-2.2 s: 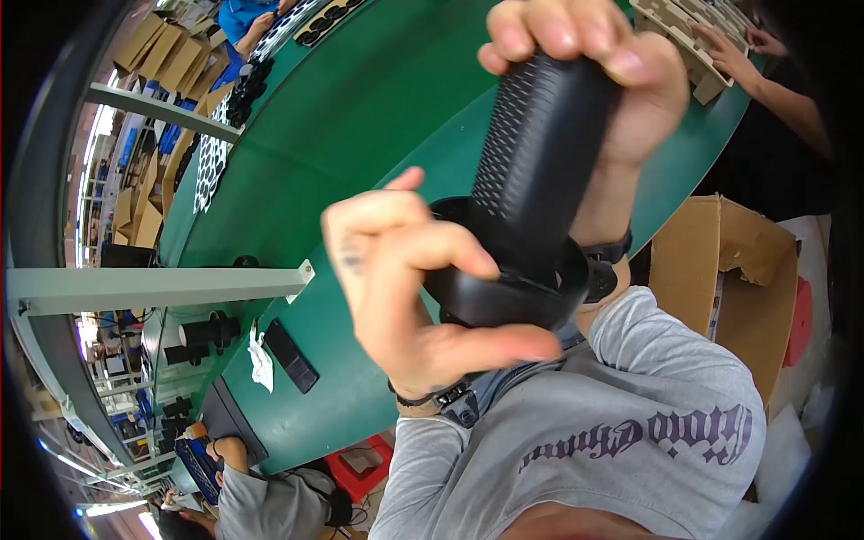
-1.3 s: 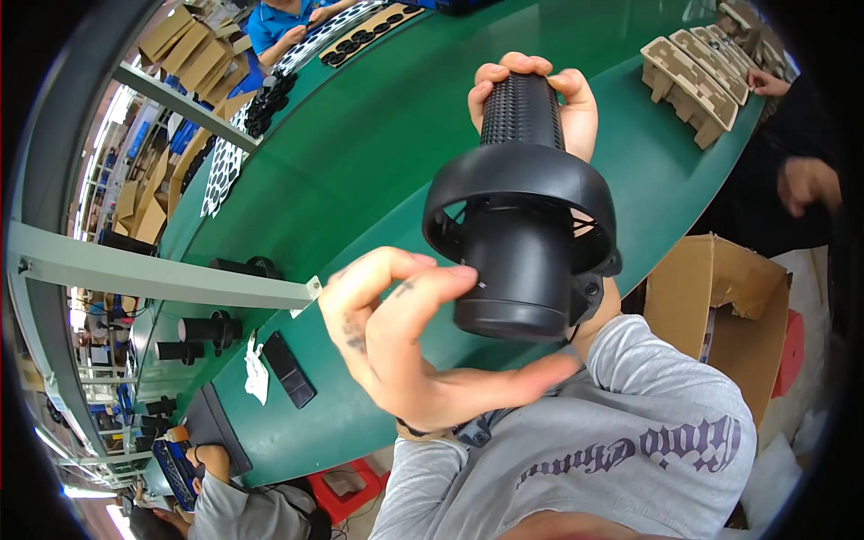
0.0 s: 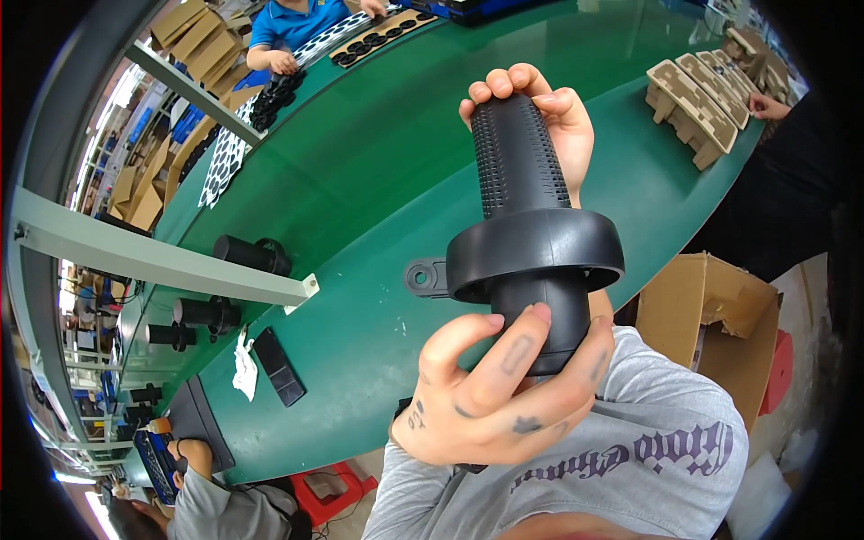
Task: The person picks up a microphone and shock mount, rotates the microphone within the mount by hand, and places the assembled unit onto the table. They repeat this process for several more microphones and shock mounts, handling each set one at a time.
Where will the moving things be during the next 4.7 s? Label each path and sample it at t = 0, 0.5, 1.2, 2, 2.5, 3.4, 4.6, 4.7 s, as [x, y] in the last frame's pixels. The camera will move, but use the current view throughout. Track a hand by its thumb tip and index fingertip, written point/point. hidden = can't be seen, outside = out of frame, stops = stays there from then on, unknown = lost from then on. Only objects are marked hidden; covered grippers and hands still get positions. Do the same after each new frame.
black microphone with shock mount: [531, 236] [532, 228] [550, 148] [369, 300] [369, 300] hidden hidden hidden
black microphone with shock mount: [251, 255] [251, 255] [251, 255] [251, 255] [282, 245] [247, 268] [443, 346] [460, 350]
black microphone with shock mount: [207, 315] [207, 315] [207, 315] [207, 315] [207, 315] [221, 296] [320, 291] [335, 284]
left hand: [565, 362]/[576, 374] [568, 347]/[580, 363] [258, 238]/[261, 216] [356, 250]/[360, 245] [360, 245]/[365, 244] [360, 242]/[362, 241] [419, 359]/[253, 315] [433, 353]/[270, 320]
right hand: [549, 95]/[524, 81] [572, 71]/[513, 51] [553, 95]/[556, 72] [303, 196]/[282, 167] [260, 224]/[249, 218] [246, 250]/[222, 250] [466, 168]/[435, 72] [469, 164]/[422, 65]

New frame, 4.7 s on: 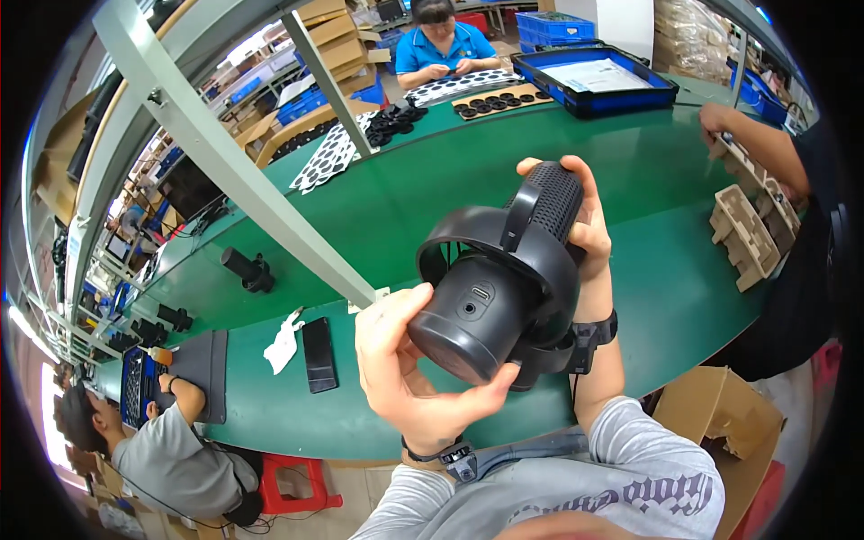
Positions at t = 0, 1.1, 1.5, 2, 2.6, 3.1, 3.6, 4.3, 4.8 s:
black microphone with shock mount: [543, 356] [568, 299] [574, 282] [590, 285] [602, 281] [602, 283] [595, 295] [630, 305] [651, 264]
black microphone with shock mount: [506, 267] [566, 270] [426, 262] [459, 334] [517, 371] [519, 390] [504, 387] [556, 415] [569, 386]
left hand: [519, 357]/[414, 286] [540, 365]/[574, 359] [407, 363]/[306, 286] [472, 343]/[453, 301] [578, 394]/[535, 319] [548, 392]/[543, 302] [541, 416]/[571, 347] [593, 418]/[624, 372] [573, 390]/[627, 363]
right hand: [575, 233]/[560, 151] [630, 201]/[557, 139] [615, 158]/[577, 139] [635, 163]/[621, 163] [666, 177]/[649, 173] [657, 197]/[629, 179] [639, 196]/[598, 176] [643, 219]/[637, 207] [628, 204]/[614, 196]

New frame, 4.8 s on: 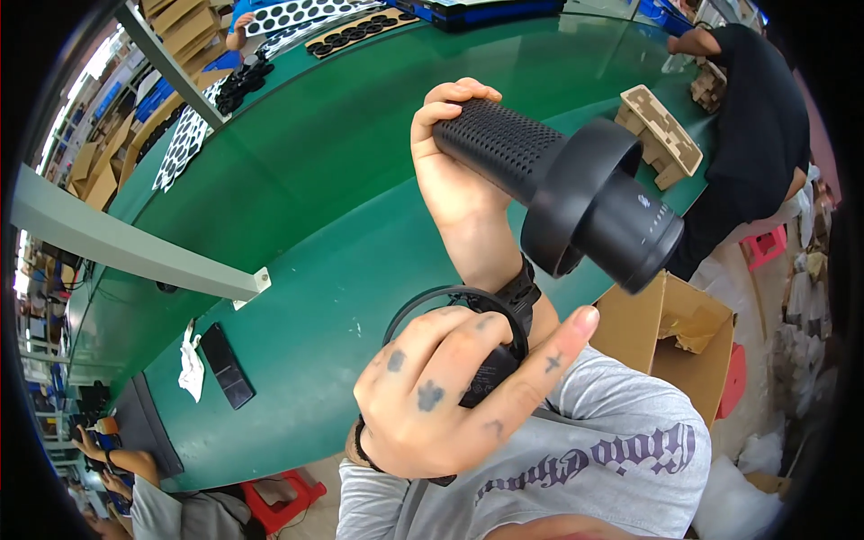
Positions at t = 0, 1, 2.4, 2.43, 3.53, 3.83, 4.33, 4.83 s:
black microphone with shock mount: [483, 358] [272, 302] [297, 241] [300, 239] [290, 202] [276, 201] [322, 199] [313, 203]
left hand: [491, 356]/[555, 324] [175, 389]/[178, 367] [412, 315]/[412, 396] [417, 317]/[416, 398] [369, 316]/[146, 267] [380, 284]/[156, 266] [387, 256]/[211, 264] [390, 289]/[229, 295]
right hand: [514, 111]/[494, 103] [466, 105]/[463, 91] [390, 279]/[327, 212] [395, 273]/[329, 210] [369, 282]/[390, 253] [442, 317]/[377, 216] [386, 316]/[385, 211] [399, 351]/[388, 267]

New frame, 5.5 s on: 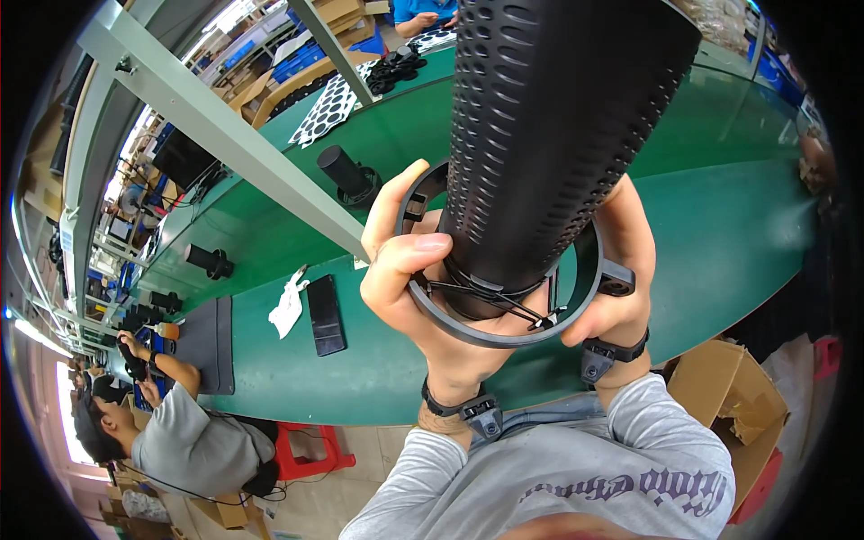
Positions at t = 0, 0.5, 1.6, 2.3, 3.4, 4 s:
black microphone with shock mount: [520, 189] [519, 190] [500, 208] [507, 232] [485, 195] [477, 194]
left hand: [555, 250]/[419, 214] [574, 260]/[422, 207] [529, 368]/[442, 313] [523, 385]/[459, 355] [532, 332]/[438, 269] [527, 345]/[446, 281]
right hand: [547, 348]/[555, 226] [540, 355]/[574, 234] [530, 357]/[561, 265] [542, 383]/[580, 301] [545, 341]/[562, 207] [544, 330]/[550, 168]

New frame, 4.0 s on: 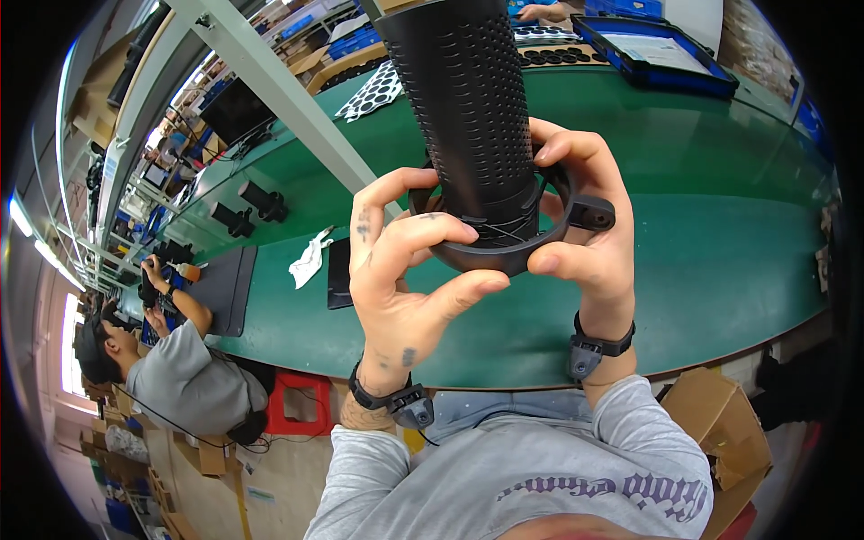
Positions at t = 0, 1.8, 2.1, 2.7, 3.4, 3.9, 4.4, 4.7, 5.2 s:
black microphone with shock mount: [483, 155] [451, 271] [443, 368] [495, 358] [516, 369] [509, 353] [511, 380] [518, 392] [530, 401]
left hand: [510, 286]/[452, 223] [500, 352]/[383, 255] [491, 405]/[400, 324] [508, 396]/[438, 328] [522, 415]/[464, 329] [500, 398]/[476, 333] [496, 405]/[461, 348] [507, 427]/[481, 376] [504, 447]/[524, 457]
right hand: [523, 269]/[544, 146] [477, 380]/[515, 293] [469, 428]/[478, 362] [519, 398]/[515, 392] [540, 401]/[535, 395] [554, 332]/[554, 316] [577, 326]/[549, 318] [580, 335]/[551, 327] [592, 335]/[567, 321]

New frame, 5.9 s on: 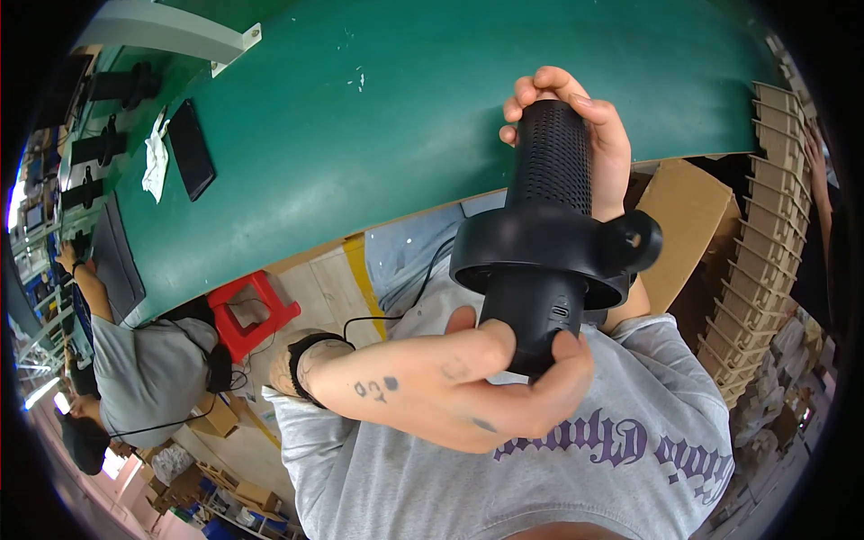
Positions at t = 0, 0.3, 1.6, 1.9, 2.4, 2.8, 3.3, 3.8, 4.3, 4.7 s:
black microphone with shock mount: [544, 236] [530, 258] [577, 183] [581, 191] [592, 178] [598, 193] [586, 187] [584, 182] [571, 182] [574, 178]
left hand: [490, 344]/[517, 343] [482, 355]/[514, 365] [497, 227]/[524, 199] [494, 246]/[501, 232] [602, 297]/[594, 278] [628, 337]/[658, 318] [596, 325]/[640, 322] [534, 217]/[566, 210] [513, 201]/[540, 186] [524, 210]/[546, 192]
right hand: [589, 96]/[540, 77] [542, 104]/[494, 106] [608, 99]/[557, 55] [614, 93]/[556, 55] [563, 83]/[558, 62] [613, 63]/[585, 45] [579, 40]/[545, 39] [581, 49]/[552, 53] [578, 57]/[555, 62] [584, 55]/[560, 56]

